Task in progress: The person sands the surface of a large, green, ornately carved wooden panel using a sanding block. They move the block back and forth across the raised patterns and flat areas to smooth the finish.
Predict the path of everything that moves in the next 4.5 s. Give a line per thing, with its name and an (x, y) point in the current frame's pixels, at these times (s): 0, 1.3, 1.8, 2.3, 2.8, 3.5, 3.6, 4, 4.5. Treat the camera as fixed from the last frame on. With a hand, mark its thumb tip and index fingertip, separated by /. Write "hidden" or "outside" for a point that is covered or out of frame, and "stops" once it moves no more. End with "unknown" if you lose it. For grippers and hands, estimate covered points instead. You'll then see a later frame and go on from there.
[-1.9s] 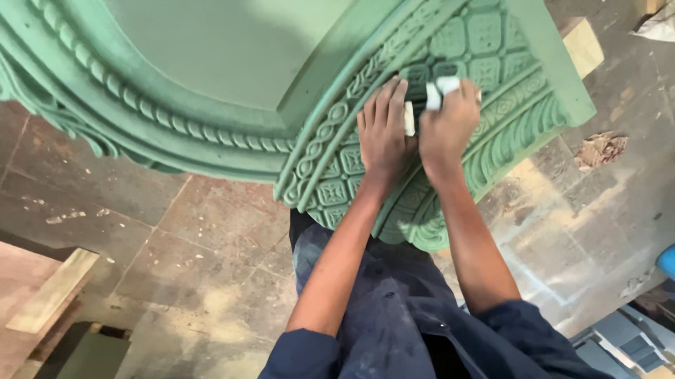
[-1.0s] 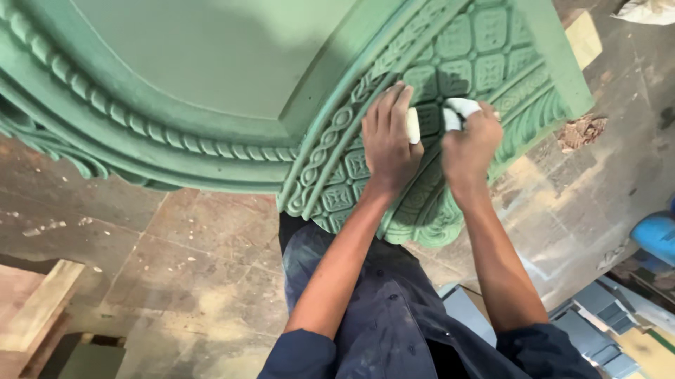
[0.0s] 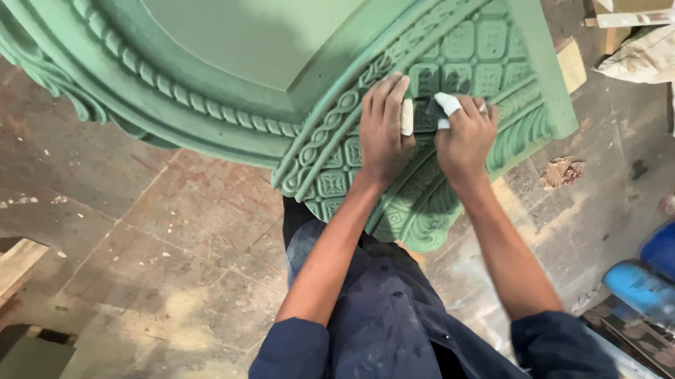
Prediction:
small dark folded sandpaper piece: (436, 109) (435, 115) (435, 120) (467, 80) (465, 99) (467, 90) (455, 77) (435, 88) (404, 66)
left hand: (406, 105)/(404, 78) (405, 95)/(395, 66) (407, 101)/(398, 71) (406, 109)/(400, 74) (413, 115)/(405, 79) (415, 110)/(408, 82) (414, 106)/(407, 80) (400, 101)/(397, 70) (369, 67)/(371, 39)
right hand: (447, 118)/(442, 99) (438, 112)/(433, 95) (446, 122)/(439, 103) (458, 75)/(468, 77) (457, 81)/(465, 88) (458, 92)/(464, 90) (456, 96)/(458, 85) (434, 89)/(438, 76) (406, 69)/(415, 70)

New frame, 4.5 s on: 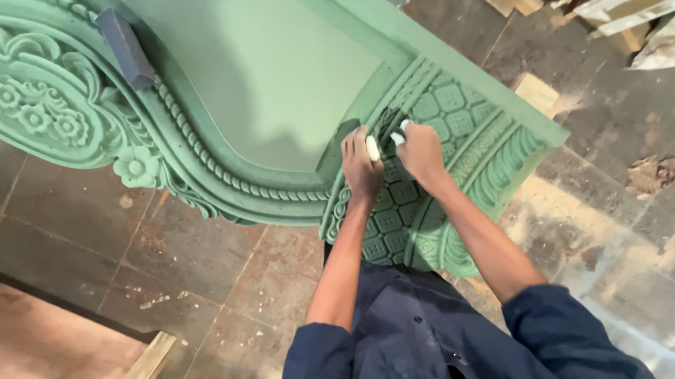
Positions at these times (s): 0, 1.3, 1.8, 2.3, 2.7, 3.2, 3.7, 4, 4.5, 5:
small dark folded sandpaper piece: (399, 134) (398, 154) (421, 142) (420, 146) (481, 140) (449, 163) (432, 157) (423, 152) (437, 154) (430, 160)
left hand: (372, 142)/(368, 125) (376, 153)/(369, 135) (385, 156)/(378, 143) (392, 157)/(382, 146) (388, 159)/(379, 147) (386, 161)/(378, 148) (388, 151)/(378, 139) (386, 147)/(377, 135) stops
right hand: (401, 136)/(408, 134) (398, 163)/(401, 152) (420, 150)/(414, 145) (423, 151)/(416, 146) (463, 143)/(467, 139) (440, 175)/(436, 168) (435, 163)/(436, 165) (429, 160)/(429, 160) (425, 165)/(424, 160) (430, 172)/(423, 164)

